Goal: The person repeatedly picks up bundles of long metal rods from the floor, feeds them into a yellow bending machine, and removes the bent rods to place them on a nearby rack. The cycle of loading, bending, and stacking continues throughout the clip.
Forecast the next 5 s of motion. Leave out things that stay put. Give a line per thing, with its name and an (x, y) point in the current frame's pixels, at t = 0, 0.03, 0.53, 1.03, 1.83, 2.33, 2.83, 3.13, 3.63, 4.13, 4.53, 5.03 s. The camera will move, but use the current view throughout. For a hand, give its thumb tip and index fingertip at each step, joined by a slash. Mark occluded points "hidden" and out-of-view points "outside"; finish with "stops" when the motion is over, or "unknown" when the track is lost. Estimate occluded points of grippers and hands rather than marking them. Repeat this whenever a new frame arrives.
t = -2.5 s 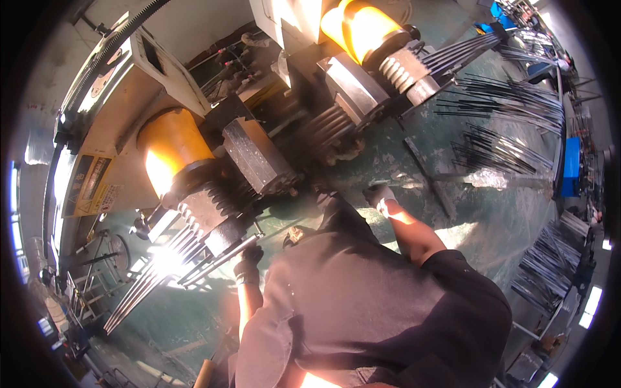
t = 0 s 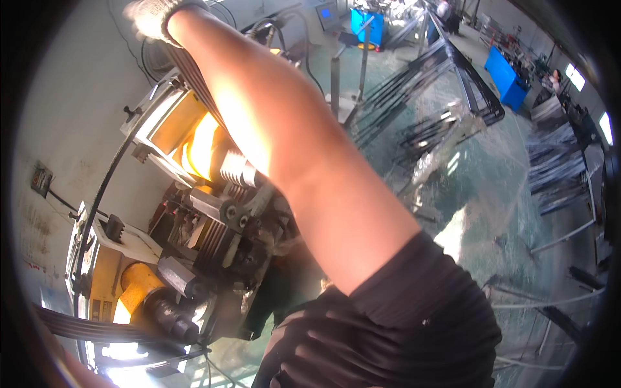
bundle of dark metal rods: (212, 242) (214, 241) (213, 237) (212, 235) (219, 232) (229, 233) (222, 254) (219, 252) (351, 229) (483, 157) (468, 130) (472, 89)
stack of U-shaped metal rods: (437, 87) (437, 87) (437, 87) (437, 87) (437, 87) (437, 87) (437, 87) (437, 87) (437, 87) (437, 87) (437, 87) (479, 76)
left hand: (70, 290)/(65, 284) (70, 291)/(65, 286) (81, 280)/(77, 274) (82, 281)/(78, 275) (75, 292)/(71, 284) (45, 300)/(44, 288) unknown
right hand: (139, 11)/(156, 5) (133, 6)/(150, 5) (152, 9)/(152, 6) (143, 8)/(166, 9) (178, 31)/(177, 16) (193, 25)/(216, 12) (259, 210)/(262, 207) (237, 208)/(235, 203) (363, 188)/(362, 195) (494, 114)/(492, 119) (472, 94)/(472, 93) (468, 63)/(468, 55)

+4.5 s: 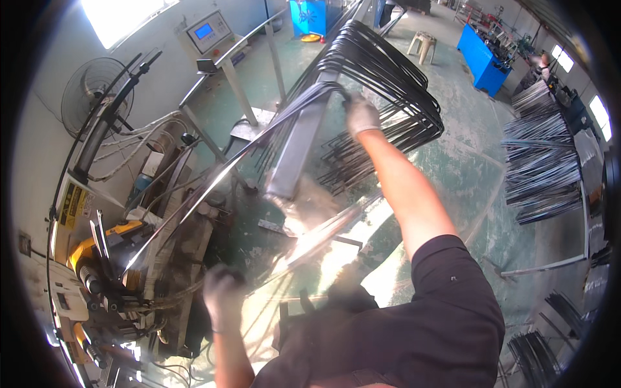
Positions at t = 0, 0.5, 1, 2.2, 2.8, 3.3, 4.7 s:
bundle of dark metal rods: (374, 145) (392, 67) hidden hidden hidden hidden hidden
stack of U-shaped metal rods: (374, 92) (369, 76) (362, 52) (337, 54) stops
left hand: (229, 280)/(230, 269) (322, 91)/(315, 72) (349, 58)/(350, 44) (379, 90)/(372, 86) (412, 250)/(407, 254) (408, 346)/(405, 346) outside
right hand: (347, 103)/(352, 100) (355, 48)/(357, 33) (370, 27)/(369, 19) (338, 19)/(338, 20) (357, 144)/(354, 146) (289, 301)/(287, 297) outside

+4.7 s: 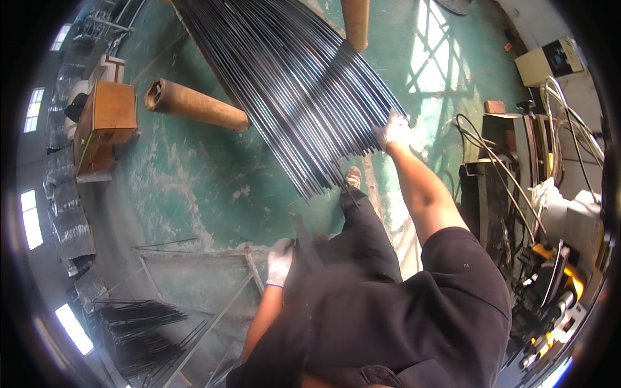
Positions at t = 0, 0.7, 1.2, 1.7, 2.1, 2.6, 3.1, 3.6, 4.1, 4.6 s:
bundle of dark metal rods: hidden hidden (293, 59) (296, 68) (323, 139) (370, 191) (501, 274) (540, 279) (548, 285) (535, 288)
left hand: (292, 249)/(291, 244) (302, 209)/(302, 206) (309, 206)/(309, 202) (303, 188)/(303, 186) (329, 140)/(339, 145) (388, 201)/(394, 200) (540, 238)/(542, 232) (586, 158)/(589, 154) (580, 160)/(580, 165) (558, 164)/(556, 156)
right hand: (372, 130)/(394, 111) (369, 125)/(370, 128) (353, 126)/(359, 128) (358, 167)/(366, 185) (398, 335)/(407, 330) (426, 325)/(426, 324) (481, 326)/(486, 317) (500, 340)/(503, 334) (527, 324)/(526, 323) (524, 320)/(522, 320)

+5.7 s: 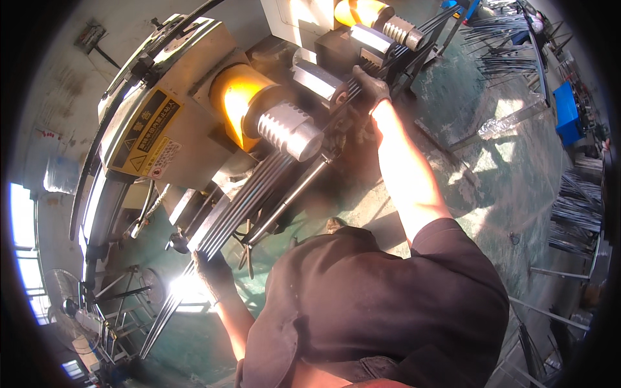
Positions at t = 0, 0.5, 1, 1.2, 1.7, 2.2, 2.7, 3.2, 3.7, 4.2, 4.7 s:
bundle of dark metal rods: (315, 131) (318, 126) (299, 150) (291, 157) (303, 149) (196, 262) (139, 341) (139, 343) (141, 343) (137, 335) (164, 297)
left hand: (205, 250)/(201, 242) (203, 245)/(203, 237) (205, 246)/(204, 238) (183, 262)/(186, 254) (219, 233)/(220, 226) (162, 315)/(161, 309) (147, 357)/(151, 351) (146, 347)/(146, 337) (148, 344)/(146, 337) (149, 340)/(145, 334) (146, 352)/(146, 340)
right hand: (353, 68)/(349, 77) (356, 70)/(349, 79) (355, 75)/(350, 84) (365, 63)/(355, 77) (366, 97)/(369, 89) (377, 124)/(382, 117) (370, 246)/(374, 241) (340, 212)/(337, 217) (332, 220)/(332, 225) (343, 227)/(344, 232) (330, 231)/(330, 238)

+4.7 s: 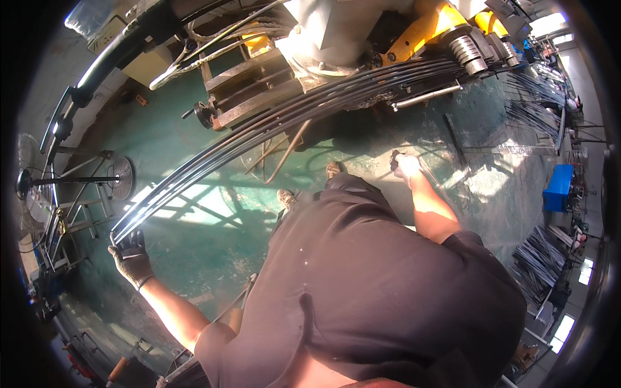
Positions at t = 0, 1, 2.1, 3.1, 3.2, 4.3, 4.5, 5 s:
bundle of dark metal rods: (451, 70) (480, 54) (480, 54) (473, 50) (474, 52) (457, 45) (457, 45) (460, 51)
left hand: (109, 247)/(113, 229) (351, 142)/(347, 138) (377, 136)/(372, 135) unknown
right hand: (394, 152)/(391, 158) (437, 123)/(435, 129) (449, 150)/(447, 152) (485, 81)/(479, 79) (475, 65)/(466, 65) (470, 41)/(463, 42) (471, 42)/(467, 44) (465, 40)/(457, 41)

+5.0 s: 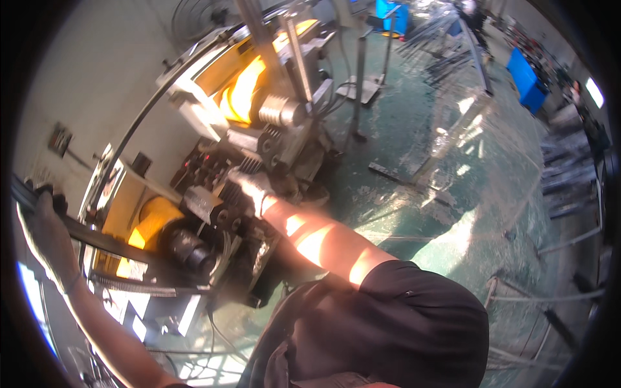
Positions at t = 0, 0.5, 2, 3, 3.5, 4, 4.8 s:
bundle of dark metal rods: (238, 189) (244, 188) (293, 166) (500, 119) (494, 104) (480, 73) hidden
left hand: (46, 198)/(43, 188) (46, 228)/(42, 215) (73, 346)/(61, 322) (416, 244)/(411, 241) (418, 224)/(407, 224) (418, 260)/(408, 261) outside
right hand: (232, 170)/(232, 176) (238, 204)/(237, 182) (259, 200)/(257, 196) (486, 103)/(489, 109) (490, 86)/(497, 88) (464, 77)/(465, 78) (336, 356)/(321, 349)

